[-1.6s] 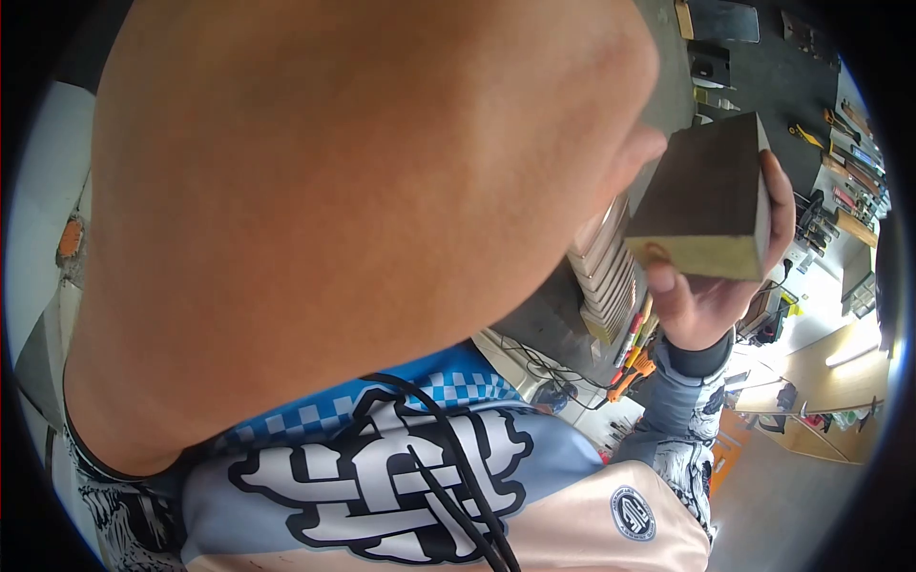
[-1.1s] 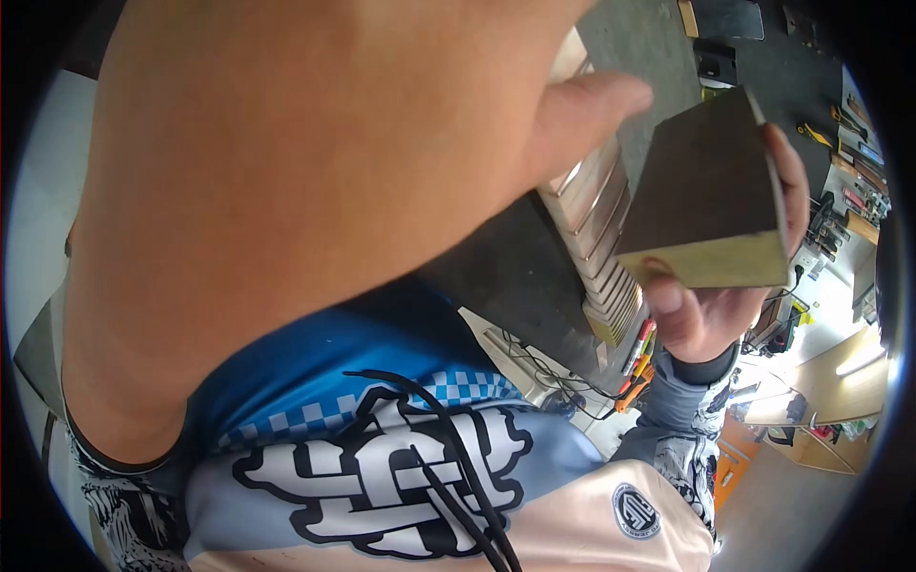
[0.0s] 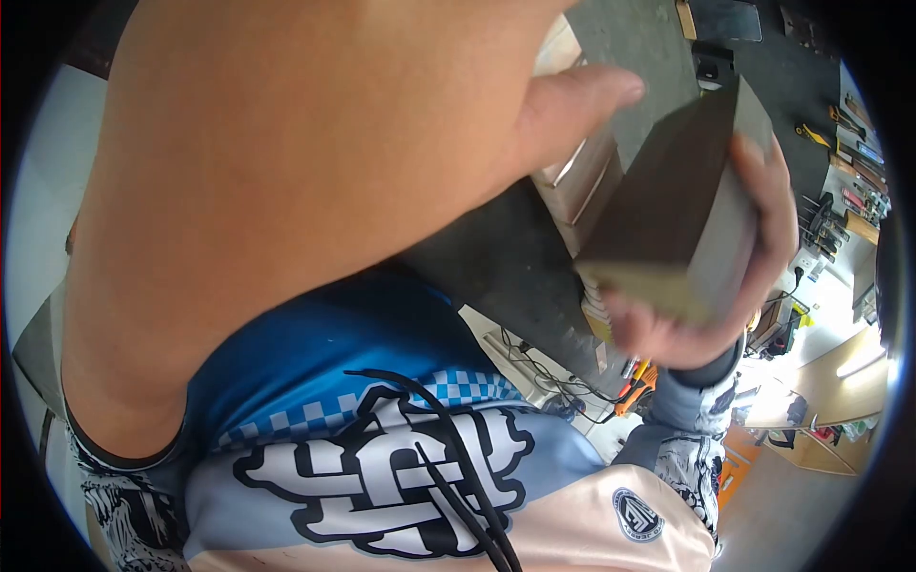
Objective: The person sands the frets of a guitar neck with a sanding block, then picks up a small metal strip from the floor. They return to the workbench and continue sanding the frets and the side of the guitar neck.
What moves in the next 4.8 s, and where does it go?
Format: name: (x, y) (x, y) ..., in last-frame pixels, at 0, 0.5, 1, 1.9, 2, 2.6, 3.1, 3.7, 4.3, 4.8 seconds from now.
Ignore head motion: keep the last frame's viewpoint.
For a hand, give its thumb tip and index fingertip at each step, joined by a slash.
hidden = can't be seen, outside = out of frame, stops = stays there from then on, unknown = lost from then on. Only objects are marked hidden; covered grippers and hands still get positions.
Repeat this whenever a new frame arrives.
dark sanding block with yellow end: (681, 207) (684, 213) (693, 220) (737, 159) (726, 199) (695, 295) (648, 123) (630, 231) (670, 135) (656, 195)
right hand: (601, 261)/(753, 108) (597, 261)/(762, 117) (603, 286)/(778, 139) (717, 210)/(773, 123) (753, 246)/(761, 148) (607, 317)/(764, 206) (565, 182)/(707, 66) (550, 286)/(717, 182) (620, 172)/(722, 83) (579, 236)/(706, 126)

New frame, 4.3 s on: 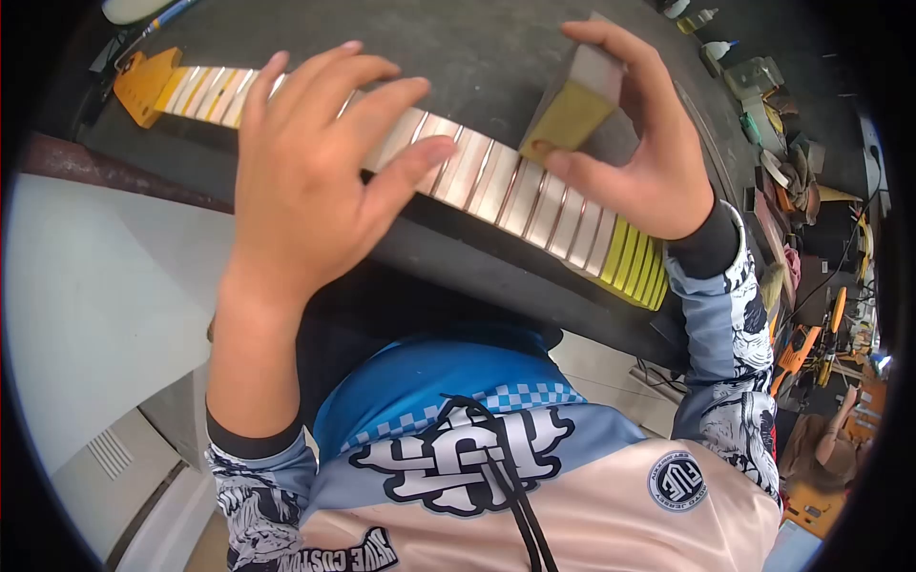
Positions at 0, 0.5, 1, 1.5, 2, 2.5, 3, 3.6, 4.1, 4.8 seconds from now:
dark sanding block with yellow end: (572, 103) (562, 159) (568, 133) (567, 128) (532, 128) (549, 156) (514, 199) (534, 176) (542, 202) (571, 241)
left hand: (421, 137)/(411, 91) (453, 133)/(432, 106) (466, 146)/(432, 114) (464, 144)/(432, 114) (466, 153)/(425, 124) (455, 150)/(408, 125) (452, 171)/(401, 149) (450, 175)/(403, 151) (458, 167)/(409, 150) (475, 235)/(428, 208)
right hand: (563, 157)/(573, 28) (541, 222)/(543, 84) (541, 186)/(564, 45) (532, 190)/(563, 47) (508, 214)/(499, 57) (523, 194)/(509, 41) (523, 253)/(468, 77) (540, 263)/(518, 80) (546, 266)/(506, 83) (569, 325)/(551, 136)

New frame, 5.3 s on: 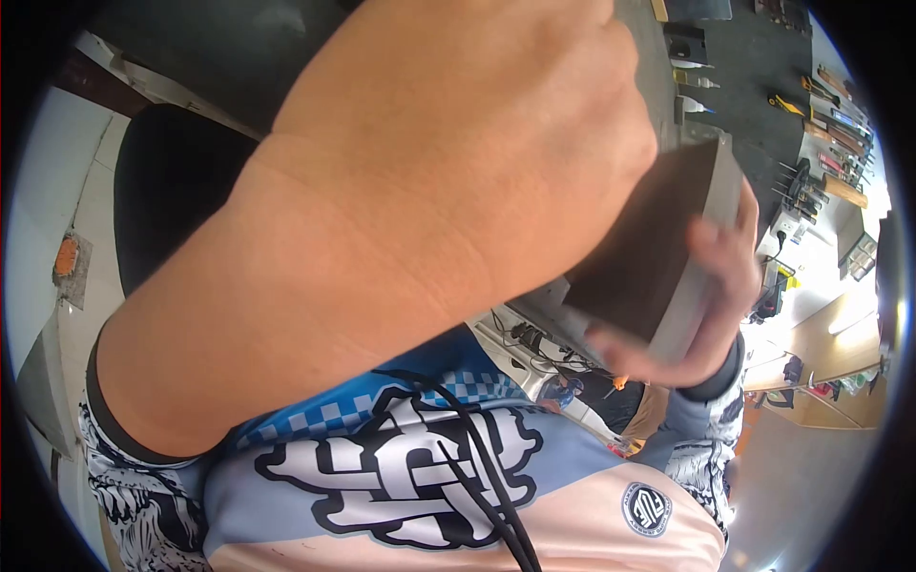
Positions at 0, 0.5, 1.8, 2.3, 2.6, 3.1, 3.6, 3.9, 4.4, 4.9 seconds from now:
dark sanding block with yellow end: (666, 250) (707, 163) (717, 217) (718, 228) (722, 203) (727, 211) (724, 198) (712, 230) (707, 167) (689, 166)
left hand: (578, 189)/(543, 139) (610, 187)/(580, 141) (627, 196)/(605, 151) (630, 198)/(611, 155) (627, 207)/(609, 164) (626, 214)/(612, 171) (622, 214)/(611, 172) (617, 205)/(605, 161) (609, 197)/(599, 153) (605, 172)/(591, 122)
right hand: (585, 323)/(703, 174) (655, 230)/(731, 113) (650, 322)/(739, 177) (649, 316)/(752, 179) (658, 294)/(738, 148) (679, 252)/(733, 132) (652, 308)/(731, 156) (650, 283)/(719, 142) (676, 235)/(735, 122) (642, 243)/(725, 121)

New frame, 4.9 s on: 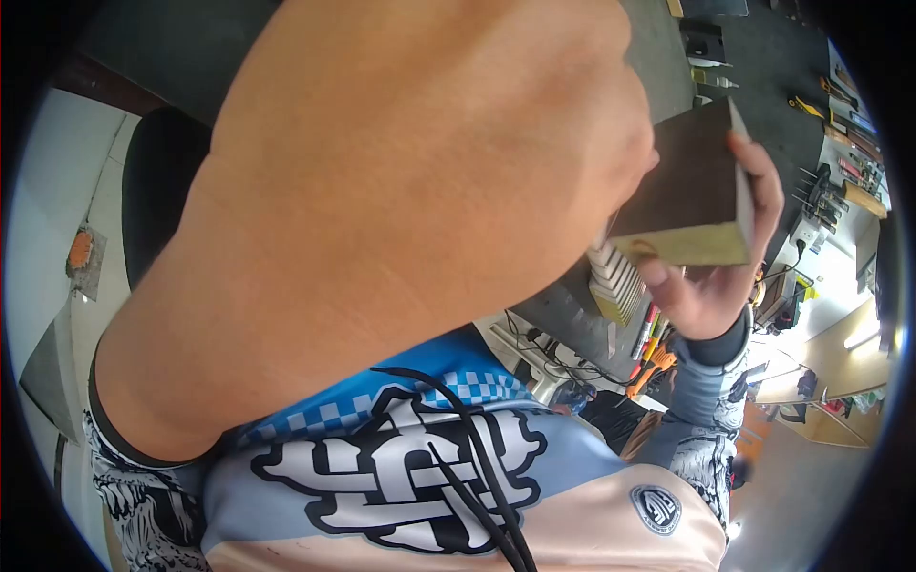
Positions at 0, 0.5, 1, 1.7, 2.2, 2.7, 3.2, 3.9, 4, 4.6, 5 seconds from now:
dark sanding block with yellow end: (687, 186) (674, 180) (603, 126) (545, 105) (665, 68) (653, 186) (700, 263) (749, 308) (729, 298) (697, 289) (698, 339)
left hand: (579, 198)/(559, 141) (565, 157)/(547, 99) (507, 78)/(479, 26) (494, 29)/outside (510, 65)/(502, 5) (558, 171)/(560, 72) (619, 278)/(628, 182) (625, 263)/(627, 177) (616, 265)/(623, 179) (578, 284)/(586, 198) (596, 265)/(603, 184)
right hand: (626, 277)/(733, 129) (631, 234)/(729, 121) (538, 189)/(660, 67) (533, 100)/(652, 19) (641, 87)/(688, 33) (574, 282)/(719, 161) (640, 330)/(787, 201) (773, 412)/(801, 225) (768, 365)/(788, 193) (675, 429)/(766, 249) (718, 339)/(764, 202)

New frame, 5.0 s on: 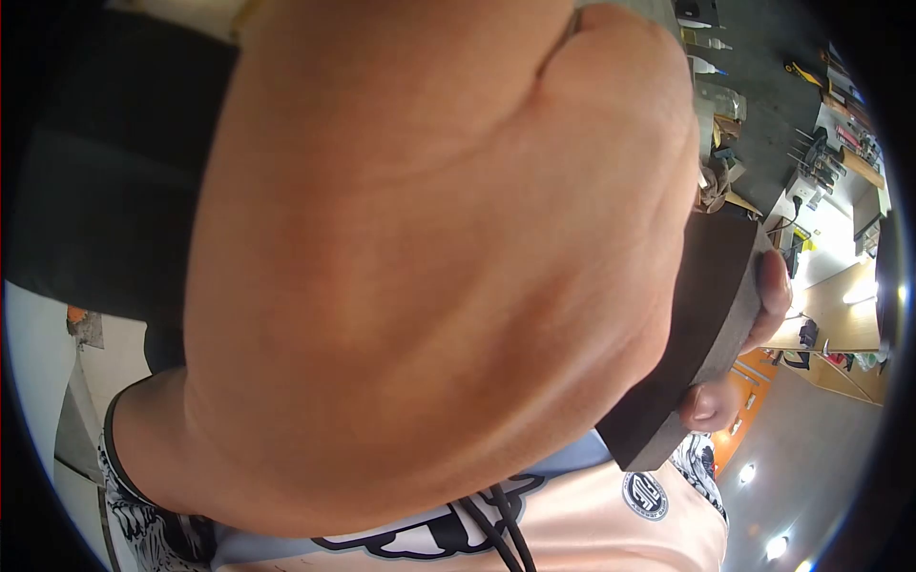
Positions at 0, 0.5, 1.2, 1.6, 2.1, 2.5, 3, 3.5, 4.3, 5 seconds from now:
dark sanding block with yellow end: (694, 336) (688, 278) (677, 280) (686, 256) (726, 282) (676, 290) (648, 337) (642, 351) (686, 254) (720, 269)
left hand: (579, 255)/(585, 163) (571, 237)/(574, 134) (540, 266)/(616, 161) (539, 266)/(616, 172) (533, 261)/(614, 178) (529, 268)/(615, 187) (525, 265)/(613, 178) (522, 271)/(614, 188) (513, 269)/(606, 192) (501, 271)/(593, 193)
right hand: (715, 341)/(773, 183) (626, 354)/(781, 216) (582, 357)/(682, 303) (604, 275)/(752, 232) (663, 371)/(815, 273) (601, 360)/(773, 284) (649, 403)/(755, 280) (627, 426)/(728, 258) (655, 337)/(782, 207) (700, 321)/(787, 196)

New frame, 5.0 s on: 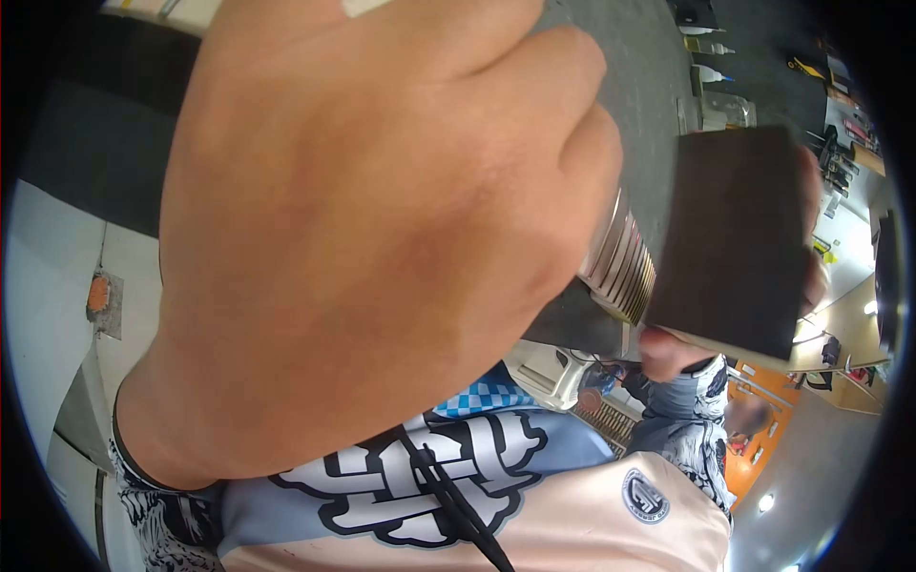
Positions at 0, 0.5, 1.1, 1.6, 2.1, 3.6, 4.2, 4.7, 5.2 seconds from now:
dark sanding block with yellow end: (730, 240) (659, 296) (643, 324) (645, 321) (670, 238) (507, 167) (504, 203) (500, 212) (622, 68)
left hand: (483, 243)/(567, 139) (471, 240)/(554, 131) (476, 249)/(560, 142) (476, 246)/(564, 131) (466, 236)/(556, 118) (358, 152)/(392, 45) (342, 123)/(389, 28) (373, 152)/(434, 34) (408, 173)/(464, 44)
right hand: (713, 293)/(790, 158) (656, 323)/(797, 165) (578, 308)/(784, 189) (638, 237)/(735, 120) (656, 343)/(757, 146) (473, 166)/(524, 78) (417, 269)/(469, 180) (497, 191)/(596, 72) (668, 77)/(670, 28)

